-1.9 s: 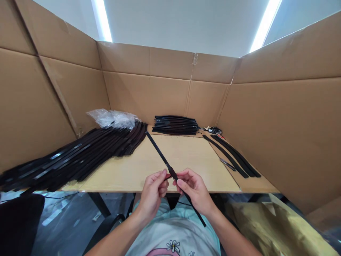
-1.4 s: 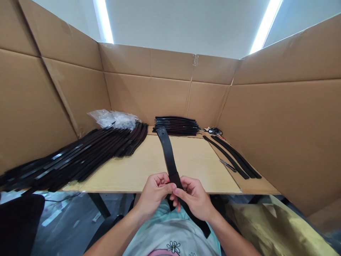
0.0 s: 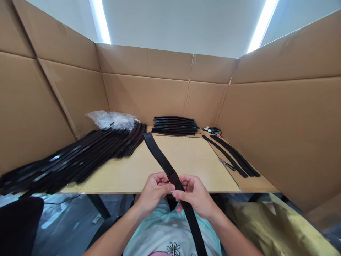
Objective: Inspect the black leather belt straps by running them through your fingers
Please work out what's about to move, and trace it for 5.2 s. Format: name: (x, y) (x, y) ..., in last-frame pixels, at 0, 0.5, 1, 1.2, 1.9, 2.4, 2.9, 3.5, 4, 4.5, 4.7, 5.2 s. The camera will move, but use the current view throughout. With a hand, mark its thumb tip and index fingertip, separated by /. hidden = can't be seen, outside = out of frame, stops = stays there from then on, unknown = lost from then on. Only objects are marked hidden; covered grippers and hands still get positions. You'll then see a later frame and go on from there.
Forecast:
long curved black strap: (175, 181) (178, 178) (175, 175) (174, 174) (175, 179) (175, 178) (176, 180) (178, 179) (174, 177) (175, 179) stops
left hand: (177, 187)/(172, 185) (177, 180)/(172, 185) (170, 172)/(168, 182) (169, 172)/(171, 179) (177, 183)/(174, 188) (174, 178)/(165, 185) (175, 184)/(169, 188) (175, 180)/(168, 189) (169, 171)/(169, 182) (174, 176)/(166, 187) (174, 176)/(166, 188) (175, 176)/(166, 181)
right hand: (172, 194)/(175, 188) (182, 175)/(185, 187) (179, 178)/(182, 182) (176, 180)/(181, 182) (177, 185)/(178, 189) (179, 179)/(179, 188) (171, 195)/(175, 188) (182, 175)/(182, 187) (174, 182)/(170, 176) (177, 179)/(173, 192) (179, 175)/(174, 192) (172, 181)/(168, 182)

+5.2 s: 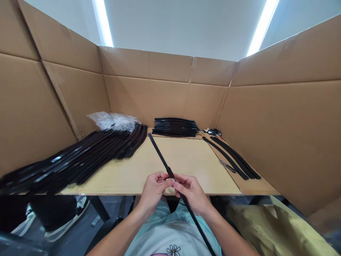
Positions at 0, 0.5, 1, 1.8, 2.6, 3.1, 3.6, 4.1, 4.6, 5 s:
long curved black strap: (175, 182) (178, 180) (178, 180) (172, 179) (173, 177) (175, 177) (173, 177) (174, 179) (172, 176) (173, 176)
left hand: (176, 178)/(167, 183) (175, 179)/(167, 186) (175, 174)/(172, 184) (169, 170)/(162, 176) (164, 165)/(158, 173) (167, 167)/(162, 173) (166, 167)/(161, 172) (167, 169)/(160, 174) (166, 165)/(160, 172) (167, 166)/(162, 173)
right hand: (173, 183)/(169, 183) (179, 179)/(181, 185) (180, 172)/(178, 180) (171, 180)/(172, 178) (174, 176)/(169, 171) (172, 180)/(174, 175) (173, 177)/(170, 173) (171, 185)/(175, 182) (173, 174)/(175, 176) (174, 175)/(170, 172)

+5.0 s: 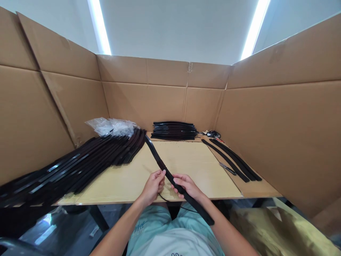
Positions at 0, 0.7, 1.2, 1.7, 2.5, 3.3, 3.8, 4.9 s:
left hand: (167, 171)/(162, 179) (166, 171)/(161, 180) (167, 173)/(161, 182) (167, 171)/(162, 181) (170, 172)/(166, 182) (168, 171)/(167, 181) (168, 173)/(165, 183) (171, 174)/(168, 182)
right hand: (174, 180)/(170, 177) (175, 176)/(176, 178) (171, 190)/(169, 185) (174, 176)/(175, 181) (171, 187)/(172, 181) (173, 182)/(171, 177) (171, 189)/(172, 184) (170, 187)/(171, 178)

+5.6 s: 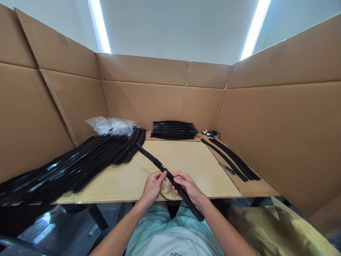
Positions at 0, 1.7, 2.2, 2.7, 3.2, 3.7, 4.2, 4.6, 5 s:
right hand: (173, 180)/(172, 178) (175, 176)/(176, 178) (171, 190)/(174, 184) (174, 178)/(173, 177) (173, 182)/(174, 178) (171, 190)/(170, 180) (174, 178)/(174, 177) (170, 187)/(171, 179) (174, 178)/(172, 177)

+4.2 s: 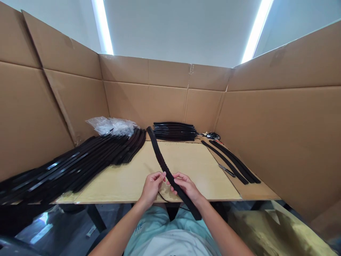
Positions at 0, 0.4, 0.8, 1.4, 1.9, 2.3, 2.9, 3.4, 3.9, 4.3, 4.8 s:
left hand: (167, 172)/(165, 183) (169, 175)/(166, 184) (167, 173)/(166, 183) (169, 175)/(166, 186) (170, 176)/(167, 185) (168, 174)/(165, 185) (171, 178)/(168, 189) (172, 178)/(167, 186) (170, 176)/(167, 187) (172, 179)/(168, 188) (170, 176)/(168, 186)
right hand: (174, 180)/(173, 179) (170, 189)/(170, 181) (174, 179)/(172, 179) (173, 181)/(175, 181) (170, 189)/(170, 180) (175, 178)/(174, 180) (171, 189)/(174, 183) (171, 188)/(169, 175) (176, 175)/(173, 179) (170, 194)/(171, 182) (174, 179)/(173, 180)

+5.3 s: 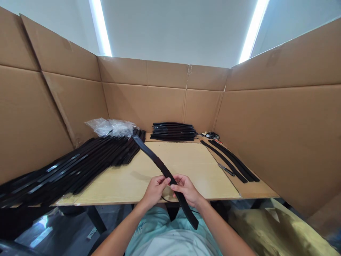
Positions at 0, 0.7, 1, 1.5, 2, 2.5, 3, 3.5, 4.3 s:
left hand: (172, 178)/(169, 187) (174, 179)/(174, 181) (174, 181)/(172, 187) (174, 180)/(173, 184) (176, 181)/(176, 191) (175, 182)/(174, 189) (176, 182)/(173, 189) (175, 181)/(173, 187) (173, 180)/(168, 186)
right hand: (170, 188)/(171, 180) (172, 178)/(170, 179) (172, 181)/(170, 182) (172, 176)/(171, 186) (172, 178)/(172, 189) (173, 180)/(172, 188) (173, 179)/(173, 191) (175, 178)/(173, 191) (174, 178)/(170, 186)

